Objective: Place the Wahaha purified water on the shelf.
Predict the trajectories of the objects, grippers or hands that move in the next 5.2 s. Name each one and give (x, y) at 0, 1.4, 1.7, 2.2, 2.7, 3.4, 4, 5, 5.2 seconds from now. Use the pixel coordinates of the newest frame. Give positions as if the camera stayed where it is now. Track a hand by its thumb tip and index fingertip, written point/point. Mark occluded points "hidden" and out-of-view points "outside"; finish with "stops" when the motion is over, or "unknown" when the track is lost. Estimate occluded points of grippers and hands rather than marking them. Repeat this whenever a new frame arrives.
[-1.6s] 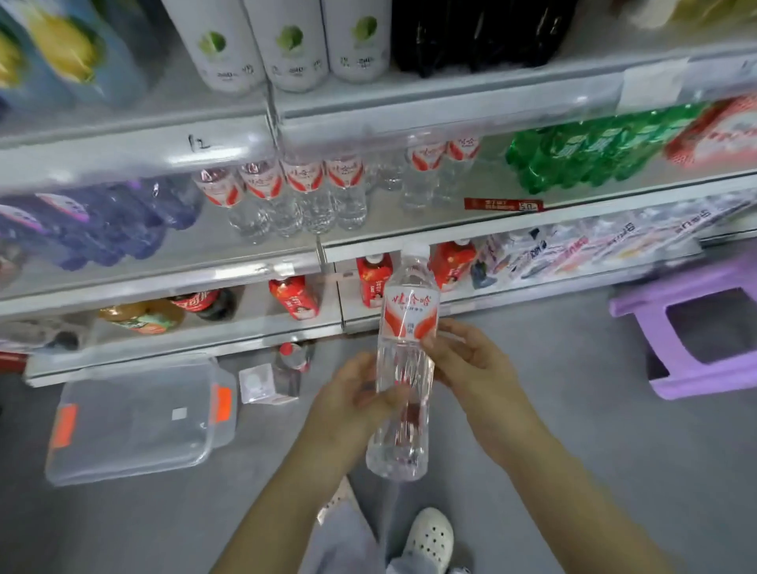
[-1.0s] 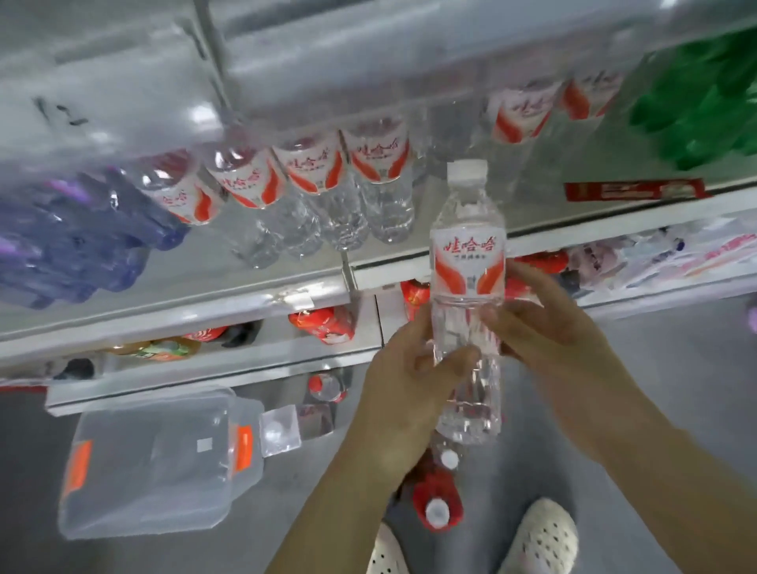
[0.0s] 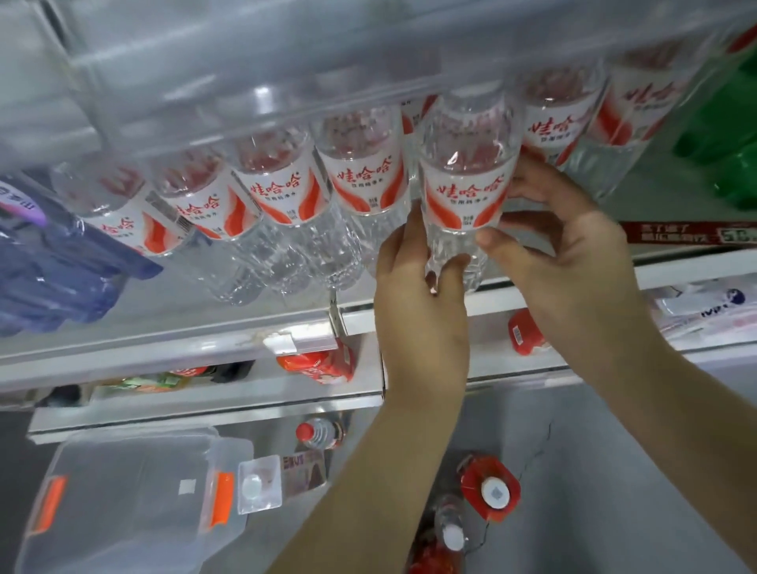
Wahaha water bottle with white cap: (464, 195) (454, 179) (452, 174) (452, 166) (452, 165) (447, 176) stops
left hand: (457, 256)/(430, 194) (484, 263)/(427, 229) (470, 251)/(423, 236) (455, 247)/(418, 227) (446, 244)/(423, 223) (391, 258)/(377, 261) (372, 368)/(376, 370) outside/(330, 573) outside
right hand: (475, 228)/(493, 154) (556, 196)/(655, 144) (564, 194)/(636, 143) (562, 197)/(612, 152) (557, 208)/(585, 165) (558, 209)/(588, 160) (558, 344)/(579, 306) outside/(404, 568) outside/(396, 555)

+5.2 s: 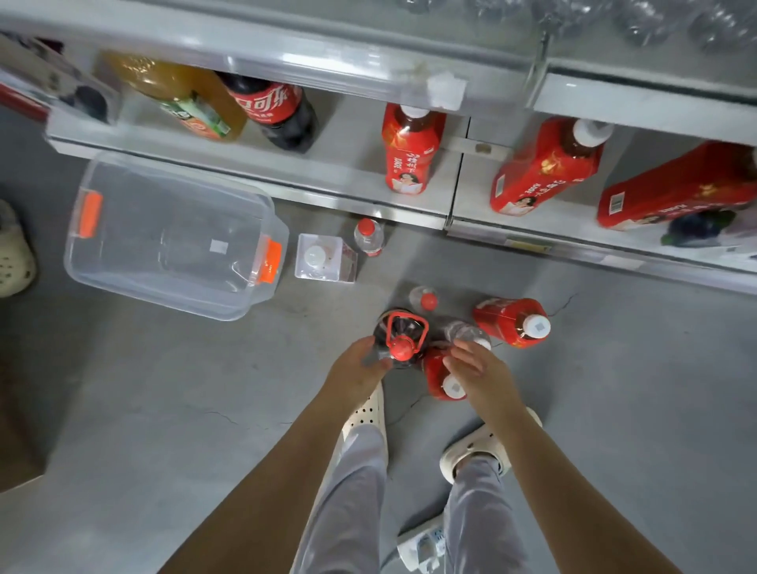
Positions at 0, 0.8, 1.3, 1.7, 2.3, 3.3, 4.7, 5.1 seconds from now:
Wahaha water bottle with white cap: (466, 335) (466, 339) (502, 323) (576, 283) (690, 259) outside outside outside
left hand: (391, 354)/(385, 340) (385, 353)/(392, 351) (422, 341)/(425, 297) (591, 314)/(597, 247) outside outside outside outside
right hand: (446, 361)/(450, 343) (472, 345)/(476, 335) (546, 342)/(548, 321) (657, 282)/(683, 258) outside outside outside outside

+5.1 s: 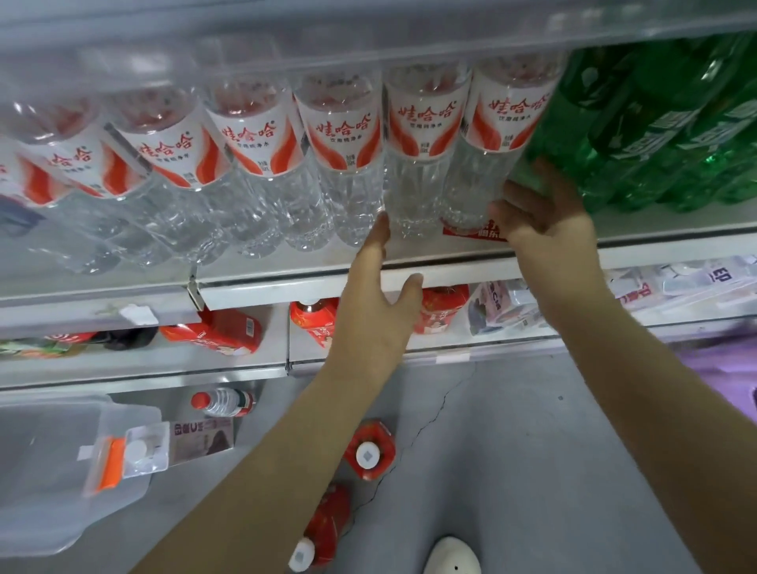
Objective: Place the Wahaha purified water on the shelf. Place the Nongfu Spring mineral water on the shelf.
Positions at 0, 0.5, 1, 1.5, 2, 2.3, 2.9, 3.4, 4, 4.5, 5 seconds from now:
Nongfu Spring bottle with red cap: (288, 450) (288, 450) (288, 450) (288, 450) (287, 450) (269, 439) hidden hidden hidden hidden hidden
left hand: (417, 275)/(388, 214) (234, 508)/(240, 479) (154, 555)/(151, 531) outside/(48, 544) (161, 527)/(161, 513) outside/(94, 553) unknown
right hand: (493, 212)/(519, 165) (375, 462)/(370, 447) (248, 516)/(253, 496) (204, 479)/(211, 463) (266, 474)/(267, 457) (246, 456)/(242, 438) unknown

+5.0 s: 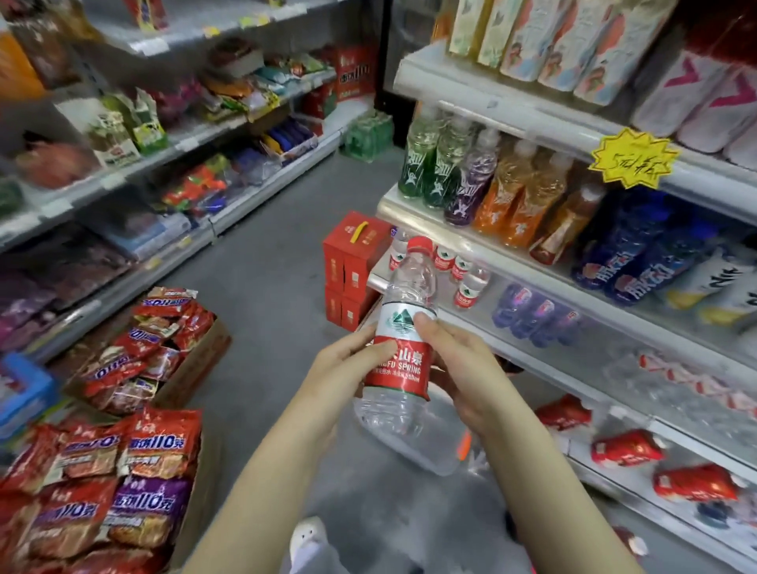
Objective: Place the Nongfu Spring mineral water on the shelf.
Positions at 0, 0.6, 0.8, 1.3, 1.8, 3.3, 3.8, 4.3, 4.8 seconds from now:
Nongfu Spring bottle with red cap: (402, 337) (386, 279) (375, 261) (335, 221) (330, 239) (426, 256) stops
left hand: (396, 349)/(404, 330) (379, 271)/(387, 264) (368, 251)/(376, 248) (326, 209)/(337, 212) (323, 228)/(329, 224) (397, 258)/(397, 243) (394, 266)/(395, 249) stops
right hand: (414, 319)/(399, 324) (393, 256)/(384, 271) (382, 240)/(376, 254) (342, 204)/(338, 218) (340, 227)/(337, 240) (420, 256)/(434, 248) (408, 271)/(424, 258) (412, 275)/(427, 261) (414, 276)/(430, 263)

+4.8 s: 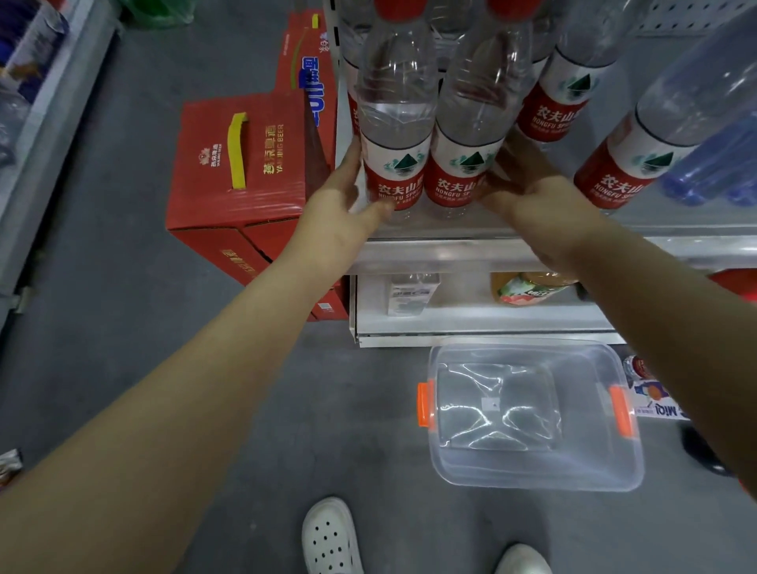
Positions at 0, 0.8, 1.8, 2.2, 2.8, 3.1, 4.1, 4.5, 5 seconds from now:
Nongfu Spring bottle with red cap: (475, 118) (466, 145) stops
Nongfu Spring bottle with red cap: (674, 360) (674, 360) (674, 360) (674, 360) (674, 360) (674, 360) (675, 364) outside hidden

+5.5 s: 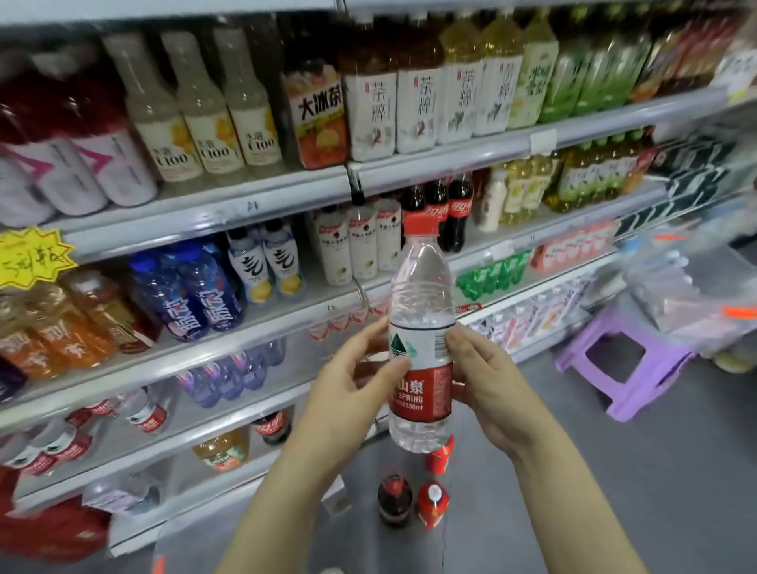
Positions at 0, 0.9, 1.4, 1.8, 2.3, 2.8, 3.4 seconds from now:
Nongfu Spring bottle with red cap: (421, 334) outside outside outside outside outside outside
left hand: (407, 357)/(402, 314) outside outside/(4, 481) outside/(79, 534) outside outside outside
right hand: (437, 332)/(412, 324) (53, 456)/(115, 412) (46, 532)/(105, 474) outside/(161, 496) outside outside outside

